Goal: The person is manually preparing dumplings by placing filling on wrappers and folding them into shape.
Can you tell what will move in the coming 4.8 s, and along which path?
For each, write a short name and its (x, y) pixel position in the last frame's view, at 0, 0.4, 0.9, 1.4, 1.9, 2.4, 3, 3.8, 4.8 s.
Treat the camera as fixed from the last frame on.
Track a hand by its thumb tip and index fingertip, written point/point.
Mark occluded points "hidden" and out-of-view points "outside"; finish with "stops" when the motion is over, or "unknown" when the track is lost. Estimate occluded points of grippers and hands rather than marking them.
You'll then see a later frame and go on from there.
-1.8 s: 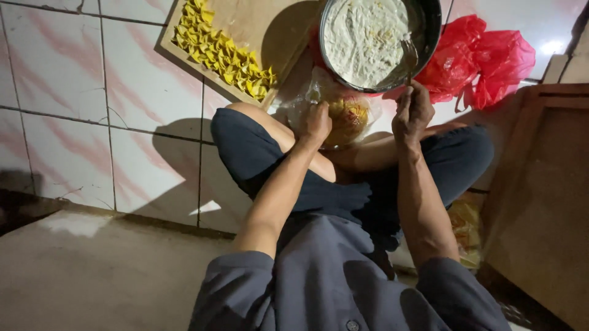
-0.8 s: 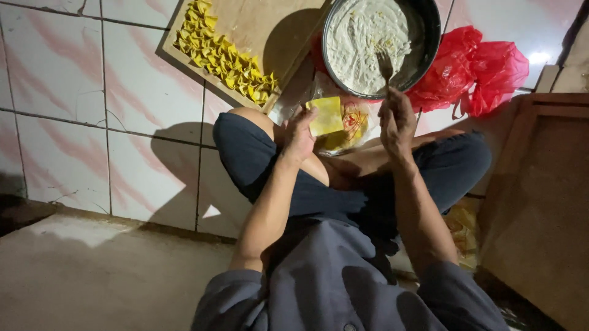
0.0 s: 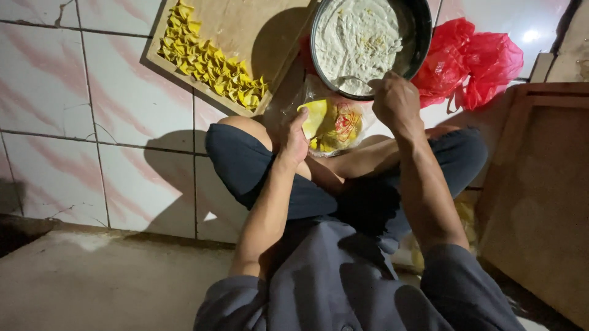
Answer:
metal fork: (365, 83) (363, 89) (356, 88) (364, 101) (375, 110) (381, 101) (406, 101) (397, 115) (382, 100)
yellow dumpling wrapper: (313, 118) (312, 116) (325, 81) (319, 77) (316, 83) (339, 113) (363, 115) (352, 130) (346, 117)
left hand: (306, 105)/(311, 103) (301, 104)/(308, 102) (303, 70)/(314, 69) (296, 65)/(308, 67) (296, 70)/(307, 71) (332, 98)/(333, 105) (353, 126)/(351, 113) (349, 134)/(345, 140) (338, 122)/(341, 115)
right hand: (380, 93)/(371, 89) (371, 94)/(364, 88) (372, 113)/(366, 97) (373, 122)/(369, 109) (383, 124)/(379, 119) (355, 120)/(360, 117) (376, 115)/(380, 106) (359, 134)/(375, 108) (363, 120)/(371, 106)

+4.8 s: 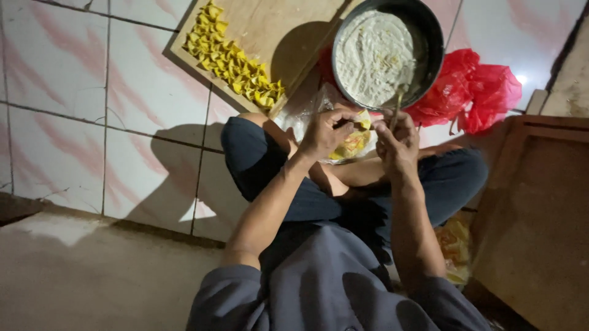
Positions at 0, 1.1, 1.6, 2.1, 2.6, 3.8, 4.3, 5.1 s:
metal fork: (398, 108) (388, 104) (388, 107) (389, 106) (397, 109) (438, 246) (479, 134) (376, 86)
yellow dumpling wrapper: (363, 120) (237, 23) (231, 31) (227, 29) hidden hidden hidden hidden
yellow dumpling wrapper: hidden hidden hidden hidden hidden (336, 125) (341, 121) (321, 108)
left hand: (355, 124)/(359, 117) (228, 21)/(232, 27) (223, 34)/(229, 32) (219, 34)/(222, 32) (280, 60)/(282, 52) (333, 131)/(331, 132) (337, 119)/(335, 123) (315, 106)/(314, 99)
right hand: (378, 125)/(387, 113) (376, 124)/(382, 118) (376, 124)/(381, 115) (376, 124)/(381, 116) (395, 122)/(392, 120) (450, 219)/(444, 225) (448, 156)/(441, 161) (390, 100)/(385, 102)

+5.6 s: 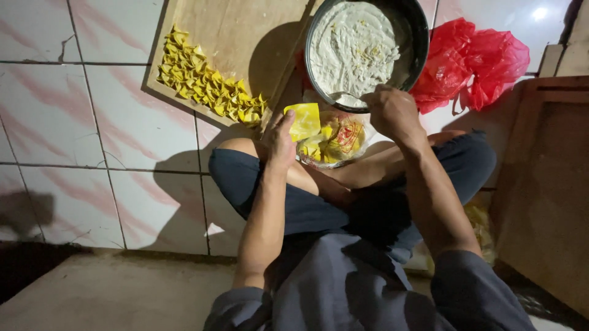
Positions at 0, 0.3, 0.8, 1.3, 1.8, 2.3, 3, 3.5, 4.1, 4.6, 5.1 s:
metal fork: (355, 97) (357, 100) (355, 105) (375, 133) (350, 85) (357, 101) (354, 118) (355, 91) (341, 88) (362, 93) (336, 86)
yellow dumpling wrapper: (303, 121) (301, 119) (310, 102) (301, 99) (289, 104) (293, 100) (299, 102) (290, 105) (290, 103) (297, 102) (291, 109)
left hand: (294, 111)/(290, 102) (291, 109)/(290, 102) (293, 93)/(302, 92) (274, 89)/(289, 85) (263, 93)/(278, 89) (273, 90)/(282, 88) (274, 93)/(286, 90) (269, 92)/(280, 91) (270, 91)/(281, 90) (276, 89)/(287, 90) (272, 97)/(284, 96)
right hand: (373, 104)/(365, 104) (369, 107)/(363, 108) (371, 121)/(366, 108) (375, 142)/(371, 129) (367, 103)/(358, 98) (370, 109)/(361, 102) (373, 138)/(368, 127) (368, 103)/(360, 99) (349, 97)/(341, 90) (367, 102)/(362, 94) (343, 83)/(339, 84)

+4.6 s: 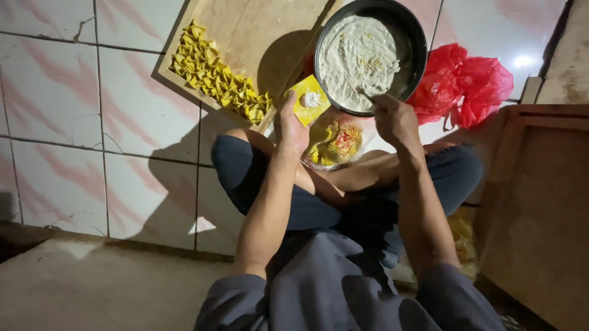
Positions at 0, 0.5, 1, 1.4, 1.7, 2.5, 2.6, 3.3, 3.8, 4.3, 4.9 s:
metal fork: (369, 97) (346, 90) (344, 81) (341, 92) (350, 101) (361, 99) (360, 104) (367, 98) (368, 124) (384, 111) (419, 115)
yellow dumpling wrapper: (309, 99) (302, 106) (306, 106) (305, 105) (305, 108) (302, 107) (303, 106) (319, 100) (318, 96) (338, 120) (361, 131)
left hand: (291, 84)/(300, 88) (286, 92)/(296, 94) (291, 93)/(298, 96) (290, 92)/(298, 95) (291, 94)/(299, 95) (287, 91)/(296, 93) (289, 92)/(297, 93) (301, 87)/(313, 91) (295, 84)/(308, 83) (328, 103)/(332, 108) (354, 159)/(351, 128)
right hand: (373, 106)/(369, 99) (353, 87)/(349, 88) (349, 86)/(345, 86) (346, 93)/(342, 92) (364, 101)/(358, 100) (377, 108)/(368, 106) (376, 111)/(367, 109) (383, 119)/(380, 108) (377, 136)/(374, 129) (358, 130)/(364, 117) (379, 133)/(385, 122)

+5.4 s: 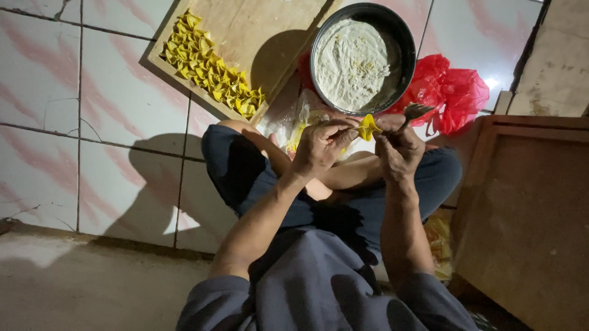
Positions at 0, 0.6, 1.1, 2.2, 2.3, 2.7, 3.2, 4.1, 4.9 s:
metal fork: (410, 118) (408, 125) (405, 105) (369, 99) (368, 103) (375, 117) (335, 133) (321, 131) (336, 124)
yellow dumpling wrapper: (368, 127) (359, 135) (357, 135) (336, 121) (336, 122) (323, 114) (215, 42) (210, 38) (213, 42)
left hand: (356, 131)/(359, 126) (355, 136)/(357, 136) (350, 133)/(352, 135) (331, 130)/(330, 121) (333, 130)/(333, 122) (317, 120)/(321, 116) (206, 41)/(212, 45) (202, 39)/(206, 41) (196, 36)/(196, 27)
right hand: (375, 131)/(380, 121) (362, 135)/(373, 119) (363, 133)/(382, 111) (344, 128)/(344, 121) (343, 128)/(344, 121) (361, 133)/(359, 124) (340, 139)/(342, 149) (327, 136)/(342, 145) (340, 131)/(342, 143)

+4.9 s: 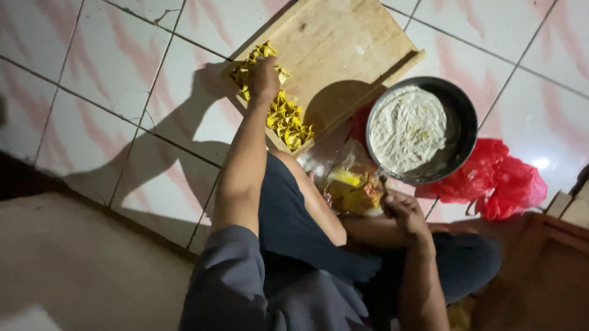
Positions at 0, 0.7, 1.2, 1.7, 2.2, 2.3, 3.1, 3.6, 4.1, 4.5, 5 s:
metal fork: (385, 188) (434, 180) (438, 183) (435, 181) (419, 185) (407, 187) (400, 187) (393, 186) stops
yellow dumpling wrapper: hidden hidden (366, 184) (366, 185) (372, 195) (375, 202) (366, 191) stops
left hand: (275, 71)/(277, 62) (352, 181)/(353, 178) (356, 184)/(358, 184) (353, 165)/(364, 166) (373, 186)/(377, 181) (378, 192)/(381, 185) (283, 82)/(288, 62) (282, 78)/(289, 66) (283, 78)/(287, 71) (281, 82)/(282, 77) (281, 84)/(277, 81)
right hand: (387, 197)/(386, 209) (429, 198)/(424, 183) (432, 198)/(427, 184) (429, 197)/(423, 186) (401, 206)/(407, 187) (388, 210)/(397, 188) (389, 196)/(388, 188) (385, 196)/(384, 201) (385, 195)/(382, 196) (385, 195)/(383, 193) (385, 195)/(383, 191)

